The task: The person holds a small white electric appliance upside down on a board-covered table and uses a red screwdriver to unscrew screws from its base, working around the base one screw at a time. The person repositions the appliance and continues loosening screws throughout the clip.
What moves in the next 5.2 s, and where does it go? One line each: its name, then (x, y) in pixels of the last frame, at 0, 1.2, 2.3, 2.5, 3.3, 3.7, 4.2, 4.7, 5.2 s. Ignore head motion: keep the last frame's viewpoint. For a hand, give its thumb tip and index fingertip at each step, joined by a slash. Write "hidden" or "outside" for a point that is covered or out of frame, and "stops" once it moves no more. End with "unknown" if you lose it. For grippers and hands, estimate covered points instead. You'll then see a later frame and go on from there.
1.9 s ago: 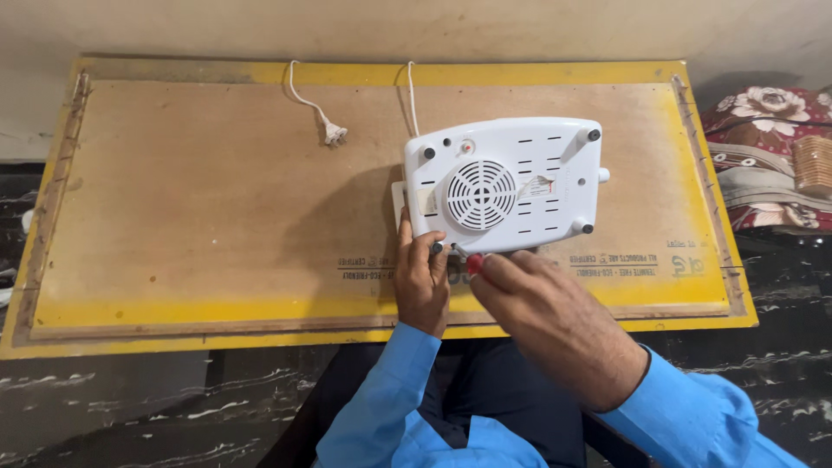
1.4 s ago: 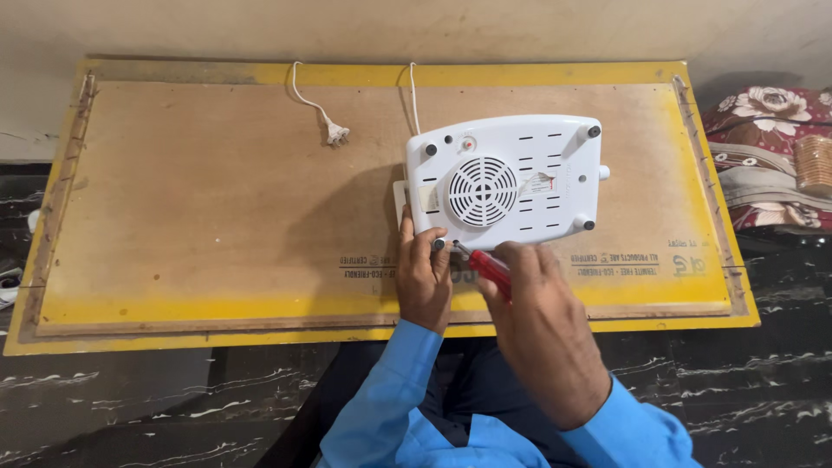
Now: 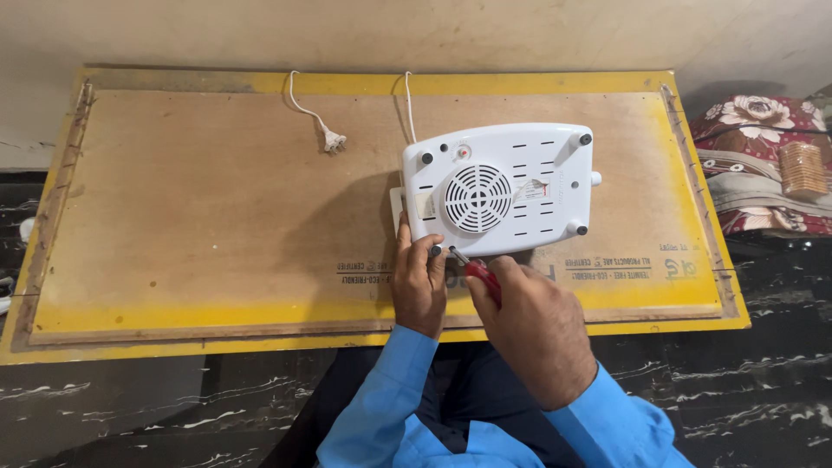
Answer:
right hand: (470, 284)/(493, 278) (479, 304)/(500, 280) (491, 304)/(498, 280) (508, 319)/(489, 287) (497, 305)/(496, 277) (487, 317)/(498, 279) stops

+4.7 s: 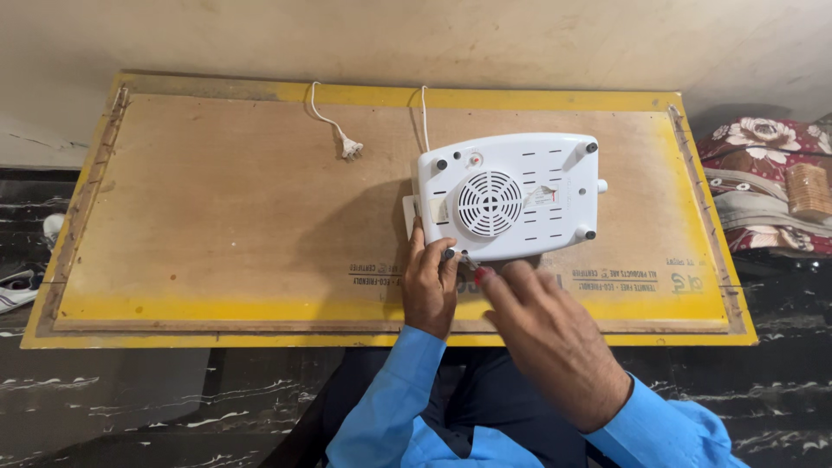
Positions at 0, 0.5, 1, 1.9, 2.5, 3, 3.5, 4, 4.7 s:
red-handled screwdriver: (481, 276) (480, 278) (481, 275) (651, 253) (592, 250) hidden hidden hidden hidden
left hand: (457, 254)/(451, 241) (456, 255)/(449, 241) (457, 254)/(450, 240) (451, 249)/(443, 238) (446, 252)/(438, 241) (446, 252)/(408, 215) (447, 249)/(415, 218) (443, 239)/(412, 218) (439, 244)/(403, 228)
right hand: (498, 318)/(493, 275) (495, 318)/(495, 271) (493, 317)/(489, 274) (676, 274)/(667, 259) (586, 256)/(600, 242) (596, 228)/(597, 217) (562, 228)/(586, 213) (558, 233)/(584, 219) (564, 236)/(583, 221)

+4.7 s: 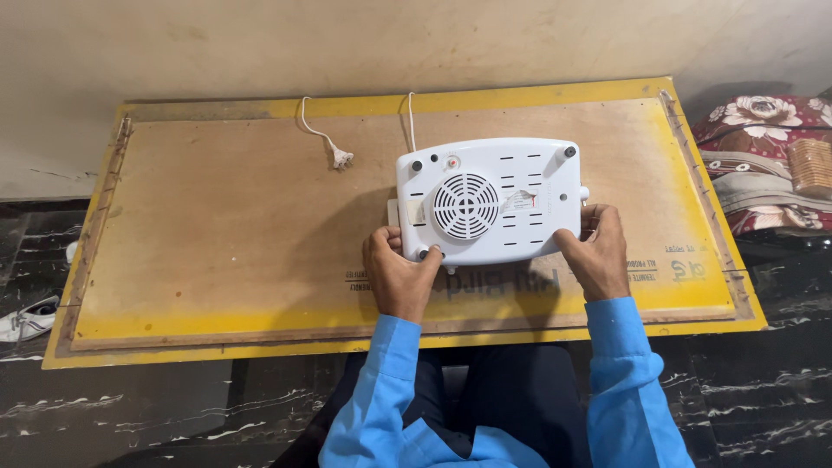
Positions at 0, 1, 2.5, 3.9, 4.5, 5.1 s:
white electric appliance: (489, 202) (489, 192) (491, 165) (495, 172) (492, 187) (495, 187)
red-handled screwdriver: hidden hidden (597, 238) (558, 213) (515, 238) (475, 242)
left hand: (436, 247)/(399, 233) (428, 221)/(405, 225) (432, 215)/(419, 218) (441, 201)/(437, 188) (437, 231)/(432, 220) (443, 234)/(437, 224)
right hand: (561, 230)/(580, 214) (551, 213)/(579, 206) (587, 252)/(609, 260) (575, 220)/(611, 189) (526, 253)/(554, 214) (477, 258)/(491, 232)

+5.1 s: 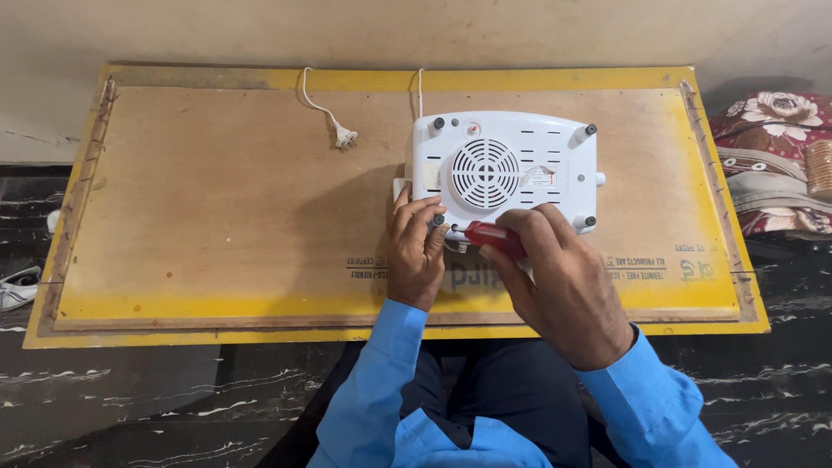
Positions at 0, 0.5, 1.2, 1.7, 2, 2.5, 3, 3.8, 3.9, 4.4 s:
white electric appliance: (504, 175) (506, 175) (505, 186) (505, 195) stops
red-handled screwdriver: (487, 235) (474, 236) (468, 245) (470, 280) (469, 281) (465, 271) (457, 279) (463, 281) stops
left hand: (449, 222)/(443, 211) (449, 222)/(444, 210) (447, 236)/(441, 225) (444, 253)/(438, 239) stops
right hand: (488, 252)/(505, 226) (482, 252)/(491, 235) (472, 261)/(492, 254) (469, 317)/(486, 292) (469, 320)/(488, 288) (484, 326)/(471, 292) (465, 345)/(456, 311) (469, 336)/(466, 293) (483, 348)/(463, 304) (474, 338)/(462, 299)

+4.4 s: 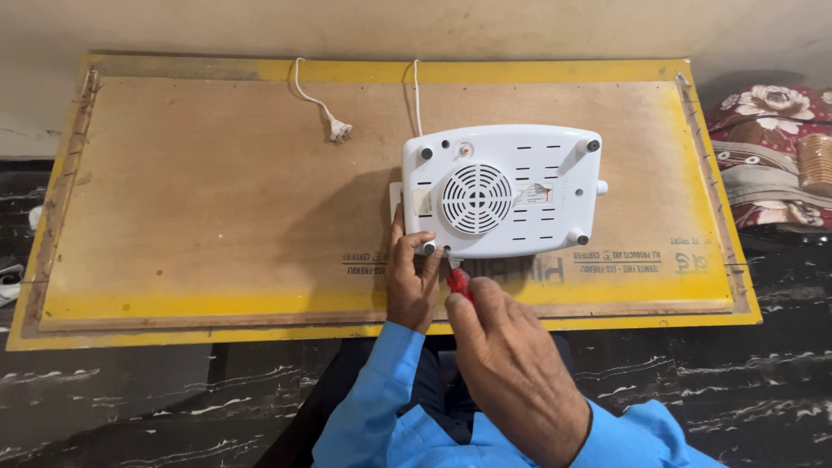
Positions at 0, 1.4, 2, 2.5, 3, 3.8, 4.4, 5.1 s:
red-handled screwdriver: (458, 281) (458, 272) (459, 271) (461, 270) (459, 261) (455, 259) (453, 257) (442, 257)
left hand: (441, 246)/(431, 237) (448, 266)/(437, 237) (470, 284)/(462, 250) (460, 268)/(463, 243) (466, 274)/(459, 235) (467, 265)/(460, 235) (449, 256)/(454, 226) (449, 257)/(453, 230)
right hand: (474, 334)/(461, 295) (480, 321)/(465, 286) (467, 320)/(457, 282) (462, 304)/(467, 278) (474, 307)/(455, 276) (464, 294)/(463, 263) (473, 298)/(455, 271) (462, 303)/(446, 272)

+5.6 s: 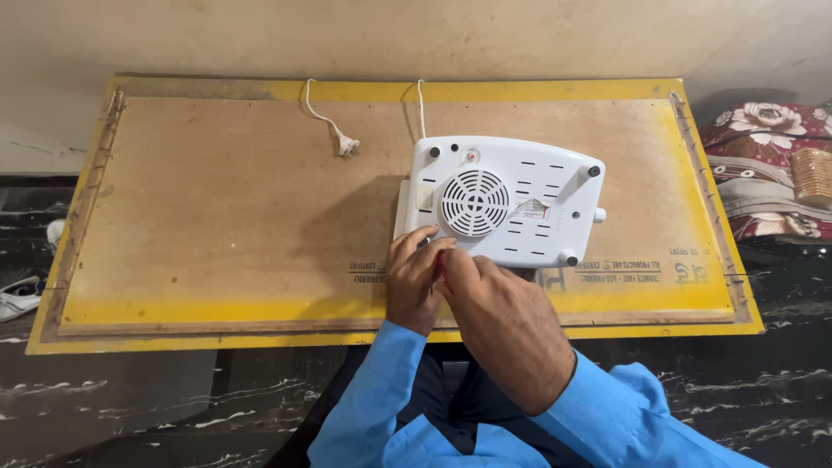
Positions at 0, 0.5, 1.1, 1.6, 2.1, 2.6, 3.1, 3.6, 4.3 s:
red-handled screwdriver: (441, 261) hidden hidden hidden hidden (461, 269) (457, 279) (529, 291) (587, 255)
left hand: (445, 262)/(449, 240) (448, 266)/(450, 242) (450, 264)/(445, 245) (447, 265)/(446, 245) (446, 270)/(444, 243) (429, 254)/(420, 230) (431, 244)/(422, 229) stops
right hand: (456, 293)/(453, 265) (459, 302)/(451, 261) (462, 304)/(441, 267) (463, 303)/(442, 274) (465, 302)/(448, 277) (468, 294)/(463, 264) (448, 300)/(466, 274) (523, 284)/(544, 269) (553, 250)/(580, 247)

